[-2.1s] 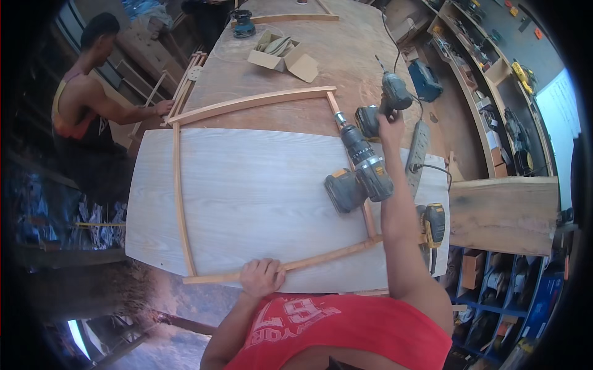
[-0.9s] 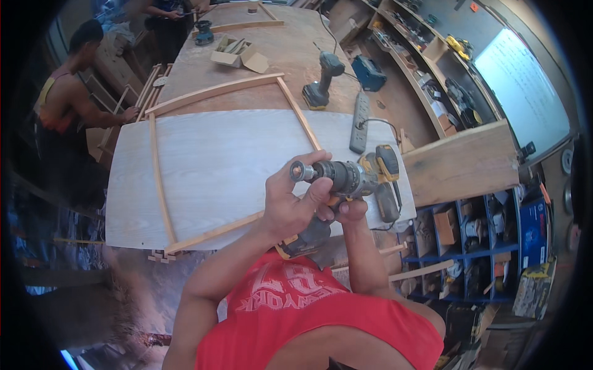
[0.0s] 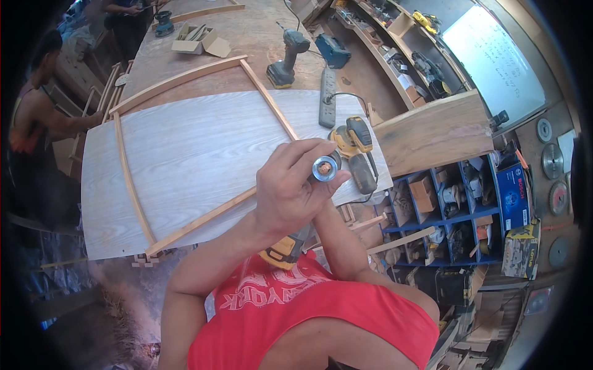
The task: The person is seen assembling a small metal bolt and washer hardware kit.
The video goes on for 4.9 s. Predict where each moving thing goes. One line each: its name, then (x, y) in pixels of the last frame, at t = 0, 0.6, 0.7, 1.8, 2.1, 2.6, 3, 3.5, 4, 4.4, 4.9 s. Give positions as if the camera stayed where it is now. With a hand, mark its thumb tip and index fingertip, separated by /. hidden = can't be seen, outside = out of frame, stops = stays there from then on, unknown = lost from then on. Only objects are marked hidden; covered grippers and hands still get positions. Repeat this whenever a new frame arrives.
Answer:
grey and yellow cordless drill: (295, 231) (293, 237) (293, 237) (290, 234) (290, 237) (291, 239) (292, 189) (287, 189) (287, 187) (300, 200) (333, 153)
metal countersink bit with round collar: (324, 168) (333, 162) (333, 162) (307, 177) (305, 179) (310, 177) (247, 171) (233, 139) (264, 123) (245, 119) (268, 175)
left hand: (345, 177)/(332, 147) (349, 173)/(335, 145) (349, 172)/(335, 145) (312, 181)/(329, 165) (316, 190)/(329, 165) (329, 189)/(329, 165) (322, 185)/(321, 148) (280, 147)/(289, 144) (281, 155)/(292, 162) (280, 117)/(289, 118) (290, 166)/(303, 160)
right hand: (330, 190)/(303, 164) (325, 201)/(296, 186) (325, 202)/(296, 187) (320, 203)/(296, 197) (319, 205)/(296, 201) (316, 203)/(294, 200) (319, 206)/(291, 190) (299, 209)/(301, 182) (324, 197)/(336, 174) (329, 212)/(347, 180) (336, 160)/(344, 151)

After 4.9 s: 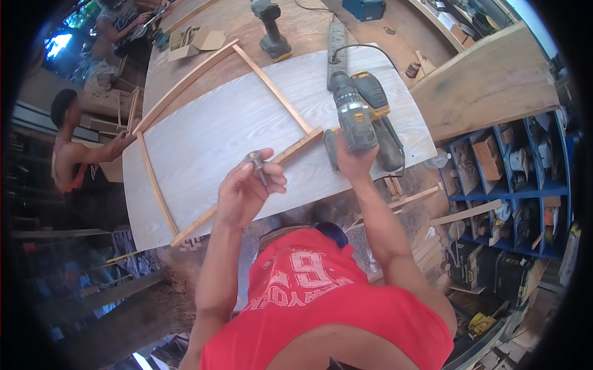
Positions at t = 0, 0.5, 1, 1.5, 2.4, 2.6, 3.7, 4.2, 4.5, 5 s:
grey and yellow cordless drill: (352, 120) (347, 102) stops
metal countersink bit with round collar: (258, 165) (282, 198) (344, 247) (374, 264) (467, 257) (480, 255) (499, 326) (499, 329) (504, 328) (507, 319)
left hand: (245, 163)/(268, 151) (275, 193)/(296, 190) (342, 239)/(361, 245) (379, 258)/(380, 261) (470, 231)/(466, 235) (480, 256)/(476, 259) (498, 329)/(498, 325) (499, 334)/(497, 329) (503, 331)/(499, 329) (506, 323)/(509, 318)
right hand: (336, 135)/(346, 122) (337, 215)/(350, 205) (358, 288)/(354, 276) (419, 326)/(421, 319) (504, 328)/(503, 327) (508, 333)/(508, 332) (498, 328)/(497, 329) (483, 342)/(487, 336) (489, 338)/(493, 332) (488, 345)/(490, 342)

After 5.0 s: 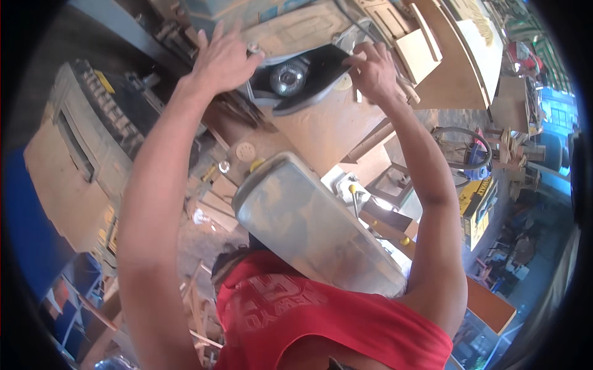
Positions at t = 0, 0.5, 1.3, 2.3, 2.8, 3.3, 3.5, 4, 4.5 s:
metal countersink bit with round collar: (253, 51) (228, 108) (195, 237) (182, 321) (190, 353) (166, 345) (166, 347) (165, 351) (170, 345)
dusty grey Metabo tool bag: (295, 55) (300, 67) (299, 50) (261, 97) (211, 175) stops
left hand: (265, 57)/(250, 38) (291, 37)/(277, 37) (210, 235)/(207, 214) (173, 324)/(176, 310) (183, 356)/(185, 345) (163, 349)/(165, 339) (159, 348)/(159, 341) (160, 353)/(161, 347) (166, 348)/(167, 342)
right hand: (355, 67)/(346, 62) (348, 59)/(342, 52) (327, 36)/(329, 31) (177, 207)/(174, 192) (41, 262)/(25, 233) (35, 241)/(27, 231) (28, 197)/(24, 180) (28, 223)/(21, 211) (43, 218)/(36, 197)

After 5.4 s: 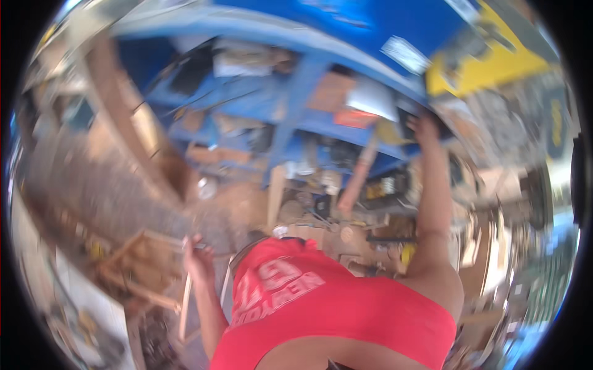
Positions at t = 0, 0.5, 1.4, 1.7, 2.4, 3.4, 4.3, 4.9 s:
small translucent plastic case with label: hidden (431, 124) outside outside outside outside outside hidden
left hand: (186, 239)/(196, 238) (205, 233)/(214, 233) outside outside unknown
right hand: (419, 109)/(418, 106) (433, 131)/(417, 128) (215, 365)/(206, 360) outside outside outside outside/(108, 368) outside

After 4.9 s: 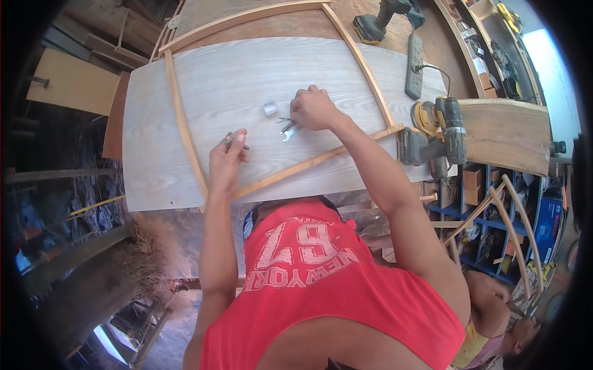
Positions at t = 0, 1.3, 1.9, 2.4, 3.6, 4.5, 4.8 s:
metal countersink bit with round collar: (234, 142) (249, 146) (244, 154) (260, 152) (269, 175) (259, 175) (274, 182)
thin dark hex key: (284, 119) (288, 135) (273, 157) (282, 149) (279, 173) hidden hidden
left hand: (243, 135)/(246, 135) (239, 152)/(241, 131) (215, 159)/(242, 140) (243, 153)/(252, 137) (264, 187)/(258, 184) (259, 181)/(251, 179) (270, 189)/(262, 183)
right hand: (298, 118)/(298, 116) (297, 145)/(291, 137) (278, 158)/(276, 152) (279, 151)/(276, 152) (275, 178)/(279, 170) (277, 146)/(278, 134) (281, 178)/(285, 188)

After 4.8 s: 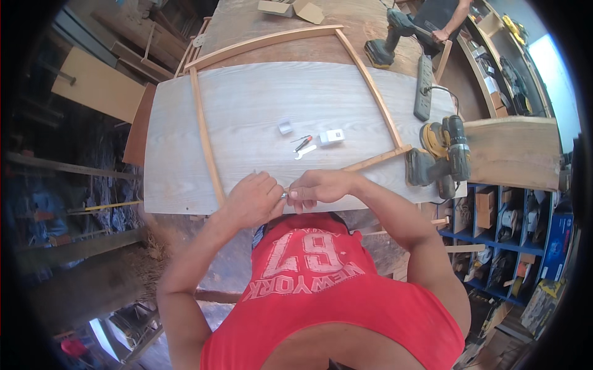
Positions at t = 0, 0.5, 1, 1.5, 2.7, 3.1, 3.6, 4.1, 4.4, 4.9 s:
metal countersink bit with round collar: (284, 195) (296, 201) (293, 199) (292, 197) (248, 191) (264, 180) (262, 177) (246, 185) (240, 195) (245, 224)
small flat silver wrench: (306, 152) (306, 152) (306, 152) (306, 152) hidden (273, 185) (265, 184) (250, 192) hidden hidden
left hand: (280, 202)/(273, 195) (293, 206)/(286, 199) (289, 209)/(285, 198) (291, 205)/(286, 194) (251, 197)/(245, 187) (267, 188)/(258, 179) (266, 184)/(255, 177) (252, 192)/(242, 185) (245, 199)/(235, 195) (247, 233)/(244, 228)
right hand: (291, 191)/(295, 201) (299, 193)/(301, 210) (298, 203)/(298, 205) (300, 200)/(297, 200) (310, 163)/(310, 155) (288, 190)/(291, 184) (277, 190)/(278, 187) (266, 197)/(269, 195) (257, 206)/(259, 201) (252, 225)/(244, 213)

